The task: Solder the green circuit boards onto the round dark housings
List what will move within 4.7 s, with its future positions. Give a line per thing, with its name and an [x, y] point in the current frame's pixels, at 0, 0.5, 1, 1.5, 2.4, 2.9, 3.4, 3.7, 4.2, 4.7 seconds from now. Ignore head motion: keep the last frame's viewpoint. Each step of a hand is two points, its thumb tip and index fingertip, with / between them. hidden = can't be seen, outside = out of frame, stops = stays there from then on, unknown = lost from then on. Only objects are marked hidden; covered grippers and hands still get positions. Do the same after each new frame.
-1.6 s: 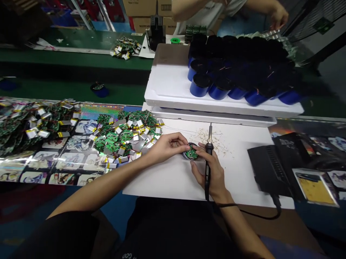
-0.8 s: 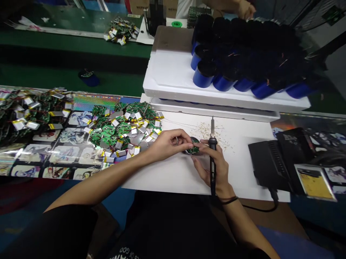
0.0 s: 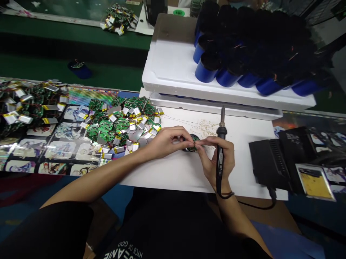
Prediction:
black soldering iron: [221, 145] [215, 145] [243, 163] [253, 162] [236, 165] [238, 163] [244, 163] [256, 163] [220, 149] [217, 146]
left hand: [196, 145]/[192, 145] [193, 143]/[190, 143] [190, 146]/[190, 149] [187, 144]/[187, 148] [187, 144]/[187, 147] [188, 144]/[187, 147] [187, 144]/[187, 147] [187, 144]/[187, 147] [188, 144]/[188, 147] [192, 146]/[192, 147]
right hand: [196, 146]/[208, 140] [194, 145]/[202, 140] [237, 157]/[232, 144] [245, 155]/[244, 151] [221, 158]/[218, 154] [220, 157]/[219, 154] [230, 158]/[229, 155] [247, 156]/[251, 151] [196, 154]/[205, 142] [198, 150]/[203, 139]

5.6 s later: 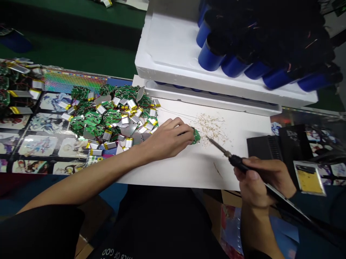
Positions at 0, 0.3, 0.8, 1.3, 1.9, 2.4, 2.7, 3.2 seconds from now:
black soldering iron: [254, 175] [241, 183] [239, 186] [239, 187] [238, 188] [235, 188] [239, 192] [249, 185]
right hand: [244, 167]/[247, 162] [224, 169]/[225, 167] [220, 168]/[220, 166] [218, 168]/[216, 167] [217, 169]/[216, 168] [215, 171]/[214, 169] [221, 174]/[220, 173] [234, 168]/[242, 165]

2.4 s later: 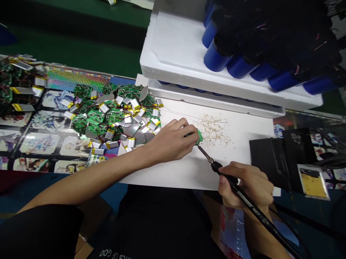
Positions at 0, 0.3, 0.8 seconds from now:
black soldering iron: [239, 191] [244, 194] [254, 188]
right hand: [219, 173]/[218, 171] [225, 176]/[224, 175] [238, 170]/[246, 167]

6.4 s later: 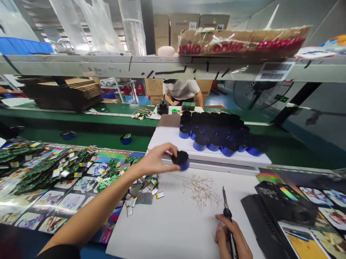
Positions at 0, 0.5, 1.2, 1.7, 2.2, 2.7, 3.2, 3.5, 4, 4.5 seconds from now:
black soldering iron: [229, 224] [236, 228] [242, 245] [235, 237] [228, 225] [216, 217] [200, 202] [198, 201] [212, 207] [216, 210]
round dark blue housing: [181, 160] [186, 205] [180, 191] [178, 191] [178, 191] [178, 191] [178, 191] [178, 191] [177, 190] [177, 193]
round green circuit board: hidden hidden hidden hidden [140, 160] [174, 172] [178, 185] [177, 184] [194, 196] [198, 200]
left hand: [182, 170]/[177, 159] [182, 214]/[181, 203] [179, 199]/[176, 190] [163, 168]/[162, 169] [146, 157]/[147, 157] [173, 176]/[177, 165] [181, 187]/[171, 182] [180, 188]/[169, 184] [175, 195]/[178, 179] [185, 198]/[183, 185]
right hand: [219, 225]/[217, 217] [228, 215]/[229, 210] [232, 229]/[232, 224] [222, 223]/[230, 217] [218, 220]/[216, 210] [196, 212]/[202, 205] [184, 197]/[187, 190] [181, 199]/[185, 189] [191, 206]/[197, 194] [196, 209]/[202, 197]

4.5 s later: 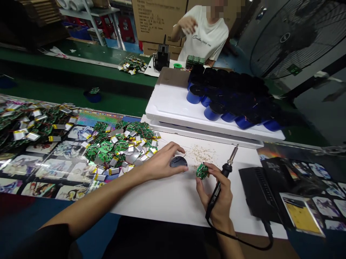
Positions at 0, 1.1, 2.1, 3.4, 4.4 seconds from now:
black soldering iron: [222, 182] [202, 179] [212, 175] [242, 192] [229, 192]
round dark blue housing: [178, 163] [187, 165] stops
round green circuit board: [202, 171] [186, 169] [187, 170] [189, 168] [189, 166]
left hand: [188, 169]/[186, 155] [186, 169]/[180, 166] [188, 170]/[188, 169] [184, 168]/[184, 172] [184, 168]/[185, 172]
right hand: [198, 178]/[209, 170] [188, 177]/[187, 170] [192, 168]/[199, 166] [230, 182]/[225, 179] [212, 182]/[211, 182]

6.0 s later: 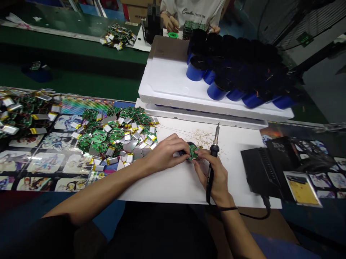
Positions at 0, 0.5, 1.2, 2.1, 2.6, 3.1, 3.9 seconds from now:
black soldering iron: [212, 163] [210, 161] [216, 162] [236, 200] [234, 200] [232, 199] [250, 204]
right hand: [195, 162]/[198, 154] [194, 158]/[197, 152] [200, 163]/[203, 154] [221, 187]/[218, 179] [221, 185]/[216, 178] [220, 186]/[214, 178] [242, 195]/[239, 185]

